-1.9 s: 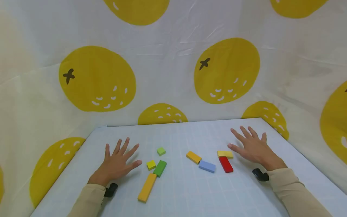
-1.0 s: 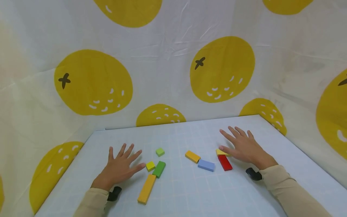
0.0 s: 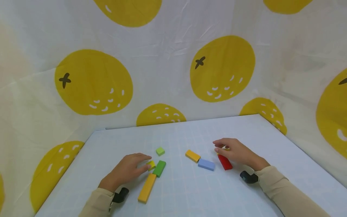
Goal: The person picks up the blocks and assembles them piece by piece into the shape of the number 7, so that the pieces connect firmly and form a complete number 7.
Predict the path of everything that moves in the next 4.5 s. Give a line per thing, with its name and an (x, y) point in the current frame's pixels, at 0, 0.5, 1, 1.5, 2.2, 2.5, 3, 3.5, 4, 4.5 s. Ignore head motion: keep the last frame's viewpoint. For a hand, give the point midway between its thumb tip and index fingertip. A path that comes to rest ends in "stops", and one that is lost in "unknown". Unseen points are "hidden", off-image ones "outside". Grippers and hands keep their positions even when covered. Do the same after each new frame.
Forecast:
left hand: (150, 164) (149, 166) (148, 173) (148, 180) (151, 180) (150, 181) (150, 182) (149, 181) (148, 178) (148, 176)
right hand: (215, 149) (215, 149) (218, 149) (215, 151) (210, 155) (207, 159) (207, 162) stops

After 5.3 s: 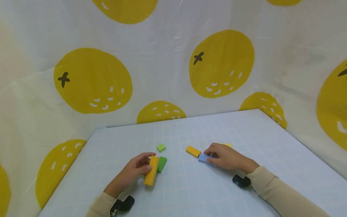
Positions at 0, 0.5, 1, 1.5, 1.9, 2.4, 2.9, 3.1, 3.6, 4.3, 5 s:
long orange block: (152, 171) (158, 170) (167, 170) (173, 171) (176, 172) (179, 172) (180, 173) (179, 174) (180, 175) (180, 176) (179, 179)
left hand: (152, 162) (158, 162) (168, 162) (174, 164) (177, 164) (180, 164) (181, 166) (181, 167) (180, 168) (180, 170) (180, 172)

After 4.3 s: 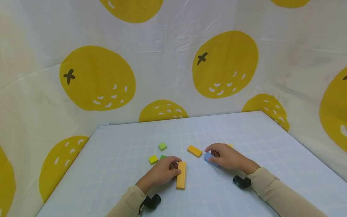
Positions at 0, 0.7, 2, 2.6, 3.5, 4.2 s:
blue block: (210, 159) (211, 158) (203, 150) (189, 148) (186, 154) (186, 157)
left hand: (181, 169) (181, 171) (180, 174) (180, 180) (180, 181) (181, 183)
right hand: (207, 158) (208, 157) (202, 146) (189, 144) (185, 150) (185, 152)

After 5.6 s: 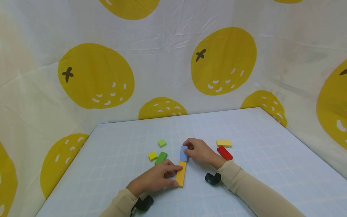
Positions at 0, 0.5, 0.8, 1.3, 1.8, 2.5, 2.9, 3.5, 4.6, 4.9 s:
right hand: (183, 150) (183, 151) (183, 151) (183, 153) (182, 154) (181, 156) (180, 158) (181, 158) (194, 144) (193, 146)

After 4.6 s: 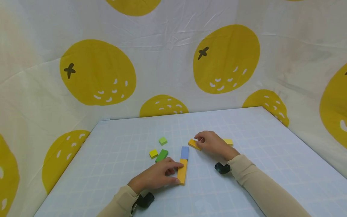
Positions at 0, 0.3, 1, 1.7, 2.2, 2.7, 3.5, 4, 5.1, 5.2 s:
short orange block: (195, 144) (193, 144) (194, 144) (194, 143) (196, 140) (195, 139) (193, 140) (192, 141) (190, 137) (190, 137)
left hand: (182, 176) (182, 176) (167, 160) (159, 157) (160, 160) (160, 161) (161, 158) stops
right hand: (195, 142) (195, 144) (196, 144) (195, 143) (196, 141) (196, 141) (194, 140) (193, 141) (190, 135) (189, 134)

